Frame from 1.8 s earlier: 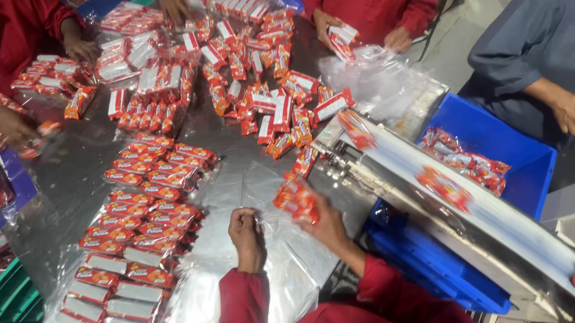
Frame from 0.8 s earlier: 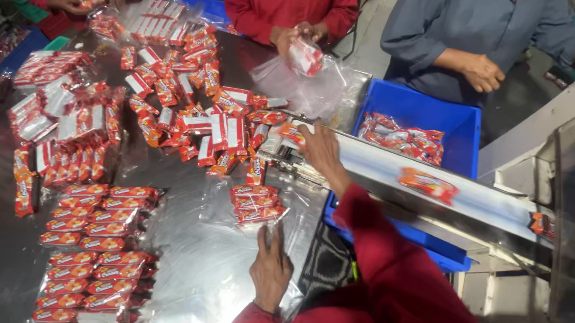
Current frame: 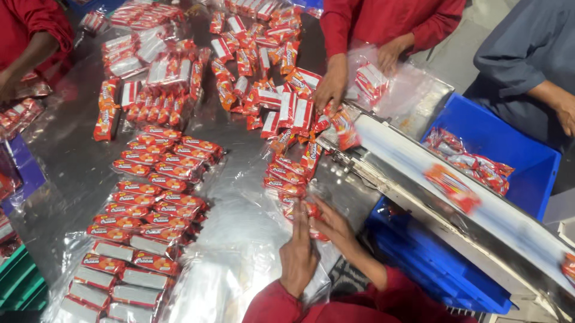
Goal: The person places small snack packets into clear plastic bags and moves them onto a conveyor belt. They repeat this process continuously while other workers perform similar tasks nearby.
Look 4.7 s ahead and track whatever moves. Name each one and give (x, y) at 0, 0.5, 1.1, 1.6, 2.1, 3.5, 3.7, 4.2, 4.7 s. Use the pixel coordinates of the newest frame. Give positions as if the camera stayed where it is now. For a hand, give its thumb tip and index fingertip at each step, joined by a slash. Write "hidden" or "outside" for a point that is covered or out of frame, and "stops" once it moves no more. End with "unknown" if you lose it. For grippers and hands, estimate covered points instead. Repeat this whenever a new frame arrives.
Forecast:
clear plastic bag: (283, 193) (287, 189) (353, 181) (314, 191) (317, 191) (276, 190) (252, 180) (226, 131) (226, 131)
bunch of red snack packets: (286, 178) (264, 172) (268, 177) (268, 177) (268, 177) (257, 168) (242, 163) (211, 118) (211, 118)
bunch of red snack packets: (304, 218) (243, 194) (250, 202) (250, 202) (250, 202) (242, 190) (238, 188) hidden hidden
bunch of red snack packets: hidden hidden (416, 146) (379, 139) (301, 198) (294, 187) (284, 179) (201, 156) (201, 156)
bunch of red snack packets: hidden hidden hidden hidden hidden (287, 218) (276, 201) hidden hidden
left hand: (304, 245)/(295, 207) (291, 240)/(288, 214) (300, 244)/(284, 202) (296, 248)/(293, 210) (305, 245)/(308, 209) (296, 232)/(296, 195) (297, 229)/(290, 199) (249, 233)/(244, 205) (256, 218)/(227, 210)
right hand: (314, 232)/(314, 207) (291, 238)/(285, 217) (381, 163)/(390, 143) (367, 171)/(377, 134) (296, 209)/(303, 186) (308, 229)/(307, 208) (293, 213)/(296, 205) (305, 212)/(289, 189) (331, 237)/(325, 217)

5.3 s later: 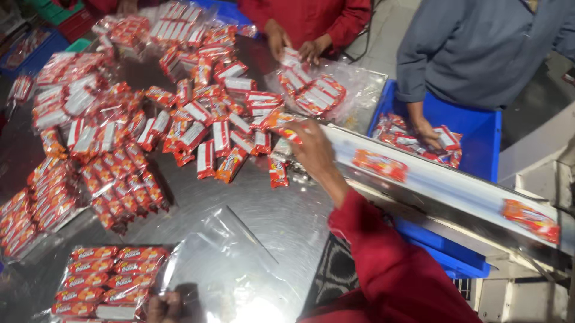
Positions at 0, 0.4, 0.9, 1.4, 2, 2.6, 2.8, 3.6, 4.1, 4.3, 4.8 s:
clear plastic bag: (225, 269) (226, 282) (64, 304) (271, 225) (255, 214) (248, 216) (252, 226) (275, 218) (271, 206) (264, 206) (245, 203)
bunch of red snack packets: (285, 125) (309, 127) (275, 206) (274, 206) (276, 232) (298, 236) (289, 252) (272, 203) (272, 203) (272, 203) (237, 190)
bunch of red snack packets: hidden hidden hidden hidden hidden hidden hidden (294, 124) (298, 237) (275, 230) (222, 218)
left hand: (170, 275)/(172, 273) (210, 268)/(216, 263) outside/(150, 321) (277, 247)/(277, 243) (239, 228)/(240, 227) (249, 258)/(241, 237) (279, 267)/(263, 233) (285, 253)/(287, 233) (284, 251)/(271, 225) (286, 258)/(271, 223) (259, 255)/(255, 222)
right hand: (298, 144)/(295, 126) (312, 138)/(313, 116) (298, 214)/(292, 183) (298, 218)/(286, 186) (285, 254)/(290, 218) (307, 240)/(305, 220) (293, 245)/(293, 231) (303, 140)/(298, 123) (309, 237)/(303, 217) (297, 250)/(298, 220) (295, 234)/(281, 221)

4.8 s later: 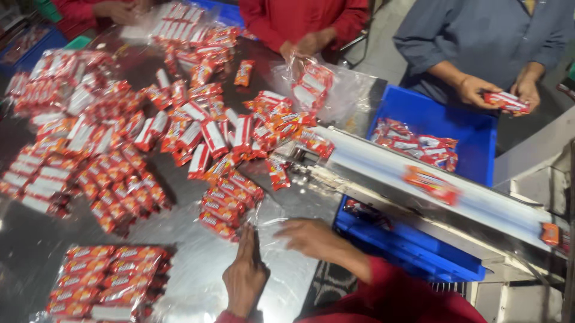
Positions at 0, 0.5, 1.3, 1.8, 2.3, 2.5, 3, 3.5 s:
clear plastic bag: (244, 205) (255, 217) (258, 218) (253, 210) (254, 204) (260, 207) (244, 206) (167, 197)
bunch of red snack packets: (237, 191) (238, 194) (238, 194) (238, 194) (238, 194) (238, 194) (217, 190) (150, 183)
bunch of red snack packets: (221, 219) (232, 222) (232, 222) (232, 222) (232, 222) (232, 222) (209, 218) (136, 209)
bunch of red snack packets: hidden (359, 151) (286, 228) (282, 203) (282, 203) (282, 203) (252, 201) (183, 193)
bunch of red snack packets: hidden hidden hidden (399, 167) (356, 158) (304, 239) (269, 230) (186, 209)
left hand: (257, 256)/(254, 224) (267, 249)/(264, 224) (286, 264)/(281, 229) (272, 236)/(265, 222) (282, 253)/(288, 225) (284, 254)/(272, 223) (277, 254)/(263, 217) (234, 259)/(218, 231)
right hand: (294, 236)/(280, 223) (346, 168)/(348, 147) (293, 237)/(288, 212) (381, 179)/(388, 155) (359, 181)/(360, 154) (317, 236)/(313, 213) (285, 244)/(293, 223) (240, 206)/(239, 185)

